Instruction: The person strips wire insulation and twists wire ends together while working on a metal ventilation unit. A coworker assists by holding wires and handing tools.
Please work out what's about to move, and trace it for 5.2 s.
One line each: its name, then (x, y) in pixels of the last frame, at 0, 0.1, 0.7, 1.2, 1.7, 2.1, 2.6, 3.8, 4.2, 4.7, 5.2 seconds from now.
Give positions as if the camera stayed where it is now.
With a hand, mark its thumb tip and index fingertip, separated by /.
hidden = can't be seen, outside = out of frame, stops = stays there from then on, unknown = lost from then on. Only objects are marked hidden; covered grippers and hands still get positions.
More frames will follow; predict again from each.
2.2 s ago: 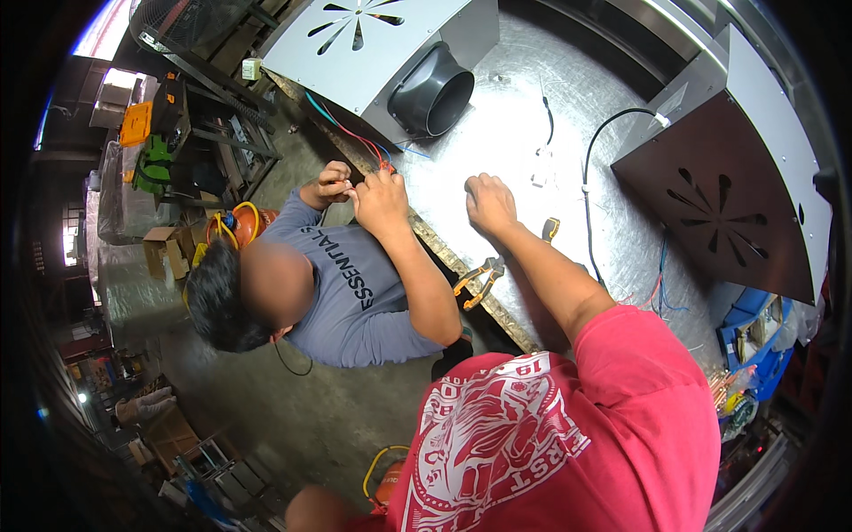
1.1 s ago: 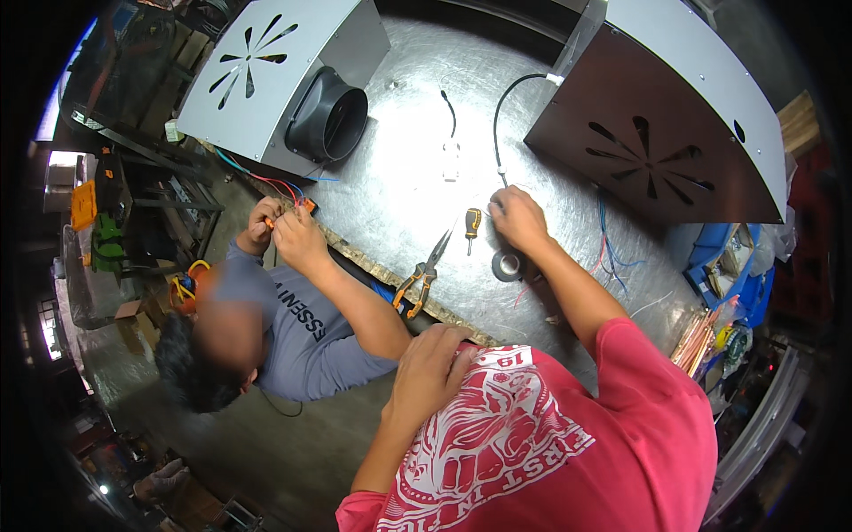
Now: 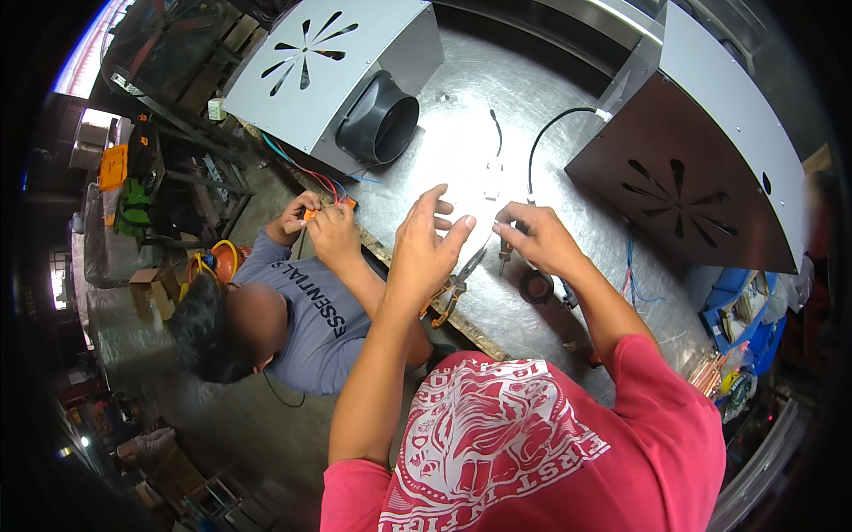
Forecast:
orange-handled needle-nose pliers: (455, 285) (455, 285) (455, 285) (455, 285) (455, 285) (455, 285) (467, 270) (444, 230) (402, 181) (393, 185) (391, 165)
blue lead wire: (367, 180) (367, 180) (367, 180) (367, 180) (367, 180) (382, 169) (380, 171) (369, 151) (365, 149) stops
thin white wire: (490, 221) (483, 227) (458, 252) (459, 268) (492, 250) (520, 247) (520, 247) (520, 247) (520, 247) (520, 247) hidden
left hand: (465, 218)/(453, 201) (472, 218)/(464, 211) (460, 247)/(458, 254) (455, 260)/(454, 270) (399, 225)/(395, 229) (372, 184)/(371, 187) (371, 184)/(372, 183) (363, 159)/(360, 158) (361, 157)/(360, 155) (363, 158)/(364, 160) (365, 160)/(365, 166)
right hand: (499, 231)/(503, 227) (500, 243)/(503, 236) (462, 255)/(468, 258) (472, 268)/(477, 269) (515, 288)/(508, 255) (443, 343)/(434, 311) (455, 320)/(455, 298) (451, 278)/(433, 256) (408, 220)/(408, 208) (406, 224)/(400, 202) (409, 199)/(402, 174)

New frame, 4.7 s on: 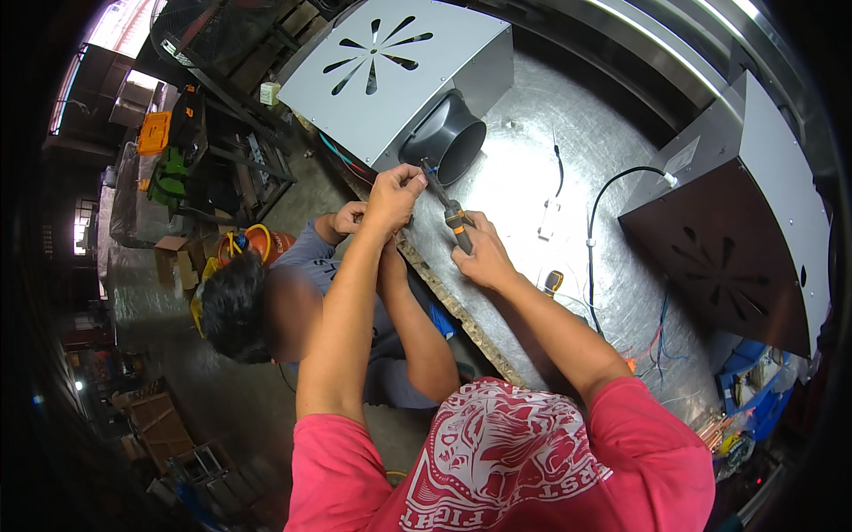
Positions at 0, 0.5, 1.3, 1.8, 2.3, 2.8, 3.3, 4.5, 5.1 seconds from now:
orange-handled needle-nose pliers: (453, 211) (454, 191) (445, 199) (447, 198) (454, 198) (451, 195) (454, 192) (459, 202) (453, 211)
blue lead wire: (426, 173) (426, 174) (428, 174) (431, 170) (436, 165) (436, 167) (437, 166) (439, 185) (436, 193)
left hand: (424, 178)/(424, 179) (426, 181)/(425, 186) (428, 180)/(410, 137) (427, 176)/(420, 179) (429, 172)/(423, 171) (432, 172)/(426, 173) (433, 175)/(426, 172) (442, 198)/(426, 187) (435, 205)/(415, 201)
right hand: (458, 251)/(454, 227) (465, 227)/(460, 200) (441, 228)/(437, 227) (446, 227)/(448, 224) (450, 222)/(463, 228) (451, 221)/(443, 225) (452, 219)/(465, 222) (465, 230)/(473, 232) (461, 238)/(467, 237)

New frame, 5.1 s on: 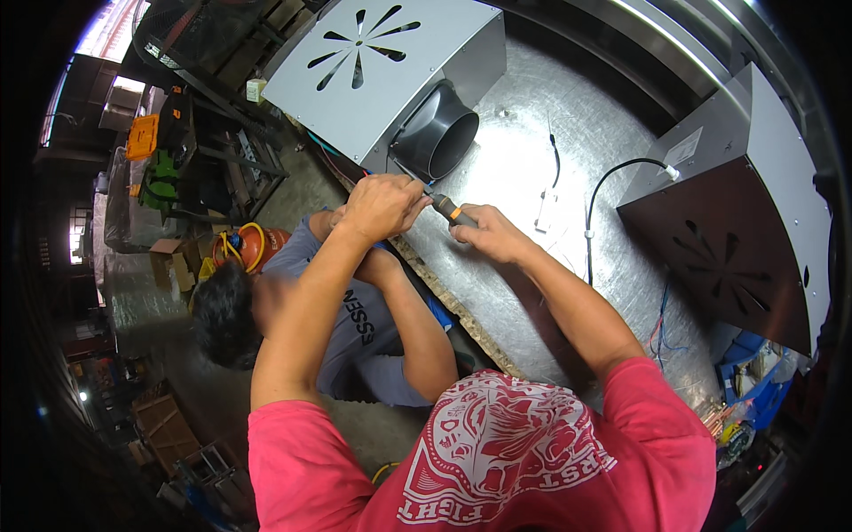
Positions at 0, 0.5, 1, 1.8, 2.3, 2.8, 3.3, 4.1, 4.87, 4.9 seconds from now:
orange-handled needle-nose pliers: (446, 207) (446, 196) (432, 193) (440, 195) (446, 195) (450, 195) (504, 188) (518, 223) stops
blue lead wire: (427, 190) (431, 177) (432, 164) (439, 155) (440, 162) (436, 169) (434, 157) stops
left hand: (427, 200)/(407, 197) (432, 184)/(411, 186) (432, 169)/(414, 173) (426, 164)/(421, 161) (431, 173)/(419, 167) (439, 180)/(416, 176) (430, 170)/(418, 164) (434, 172)/(429, 163) (434, 158)/(436, 155) (434, 157)/(438, 155)
right hand: (455, 233)/(462, 232) (441, 218)/(443, 233) (426, 206)/(418, 216) (443, 211)/(442, 205) (449, 213)/(461, 221) (451, 215)/(455, 224) (501, 212)/(514, 207) (460, 156)/(456, 156) (453, 159)/(456, 167) (452, 159)/(455, 168)

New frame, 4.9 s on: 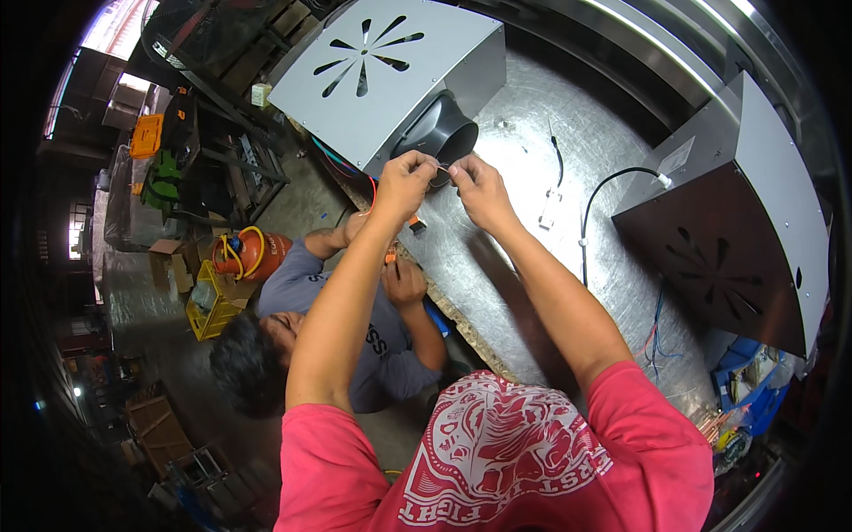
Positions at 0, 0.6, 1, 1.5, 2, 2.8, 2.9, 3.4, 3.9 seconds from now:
blue lead wire: (441, 168) (439, 173) (442, 183) (438, 184) (437, 183) (435, 187) (436, 187) (440, 186) (425, 189)
left hand: (435, 165)/(438, 163) (434, 160)/(438, 168) (439, 173)/(439, 182) (434, 170)/(440, 180) (434, 170)/(438, 181) (432, 168)/(435, 175) (434, 172)/(438, 176) (437, 183)/(434, 184) (421, 194)/(413, 181)
right hand: (452, 168)/(455, 176) (451, 174)/(455, 181) (457, 177)/(456, 178) (438, 197)/(445, 167) (440, 192)/(444, 173) (446, 191)/(449, 186) (447, 190)/(449, 186) (448, 185)/(451, 187) (442, 193)/(439, 199)

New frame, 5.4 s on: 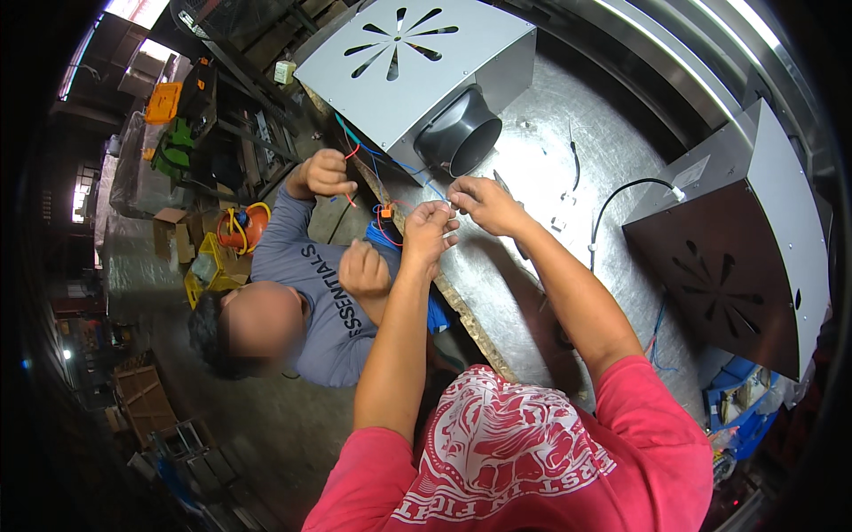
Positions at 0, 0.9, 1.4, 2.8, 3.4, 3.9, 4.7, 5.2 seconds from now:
blue lead wire: (431, 186) (428, 181) (426, 181) (427, 182) (431, 183) (433, 184) (418, 168) (422, 169)
right hand: (454, 196)/(453, 197) (458, 188)/(460, 197) (458, 190)/(456, 199) (470, 205)/(468, 196) (467, 203)/(466, 193) (459, 202)/(461, 201) (432, 188)/(437, 197) (436, 185)/(436, 193)

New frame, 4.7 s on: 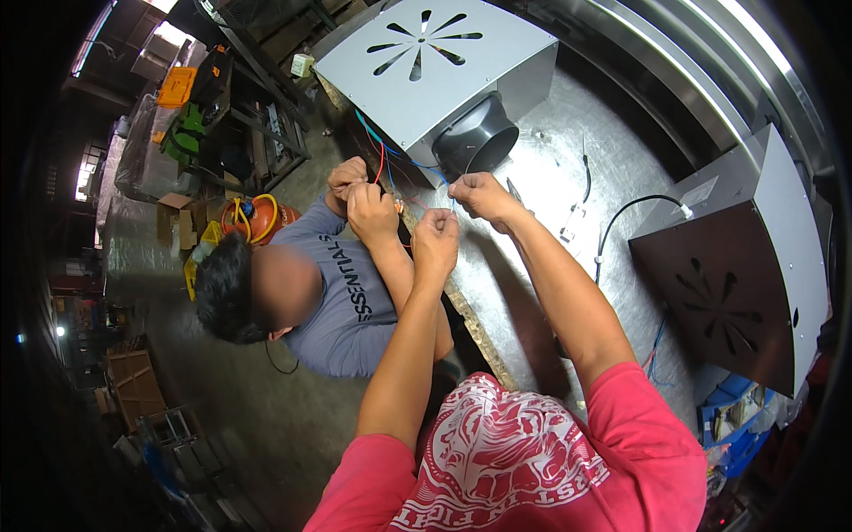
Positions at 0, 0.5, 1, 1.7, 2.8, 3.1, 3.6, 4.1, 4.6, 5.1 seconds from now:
right hand: (446, 191)/(451, 201) (451, 189)/(450, 196) (450, 188)/(449, 197) (456, 181)/(452, 190) (461, 198)/(462, 205) (460, 200)/(460, 209) (457, 210)/(463, 219) (460, 199)/(465, 204) (457, 182)/(468, 198) (444, 198)/(458, 214)

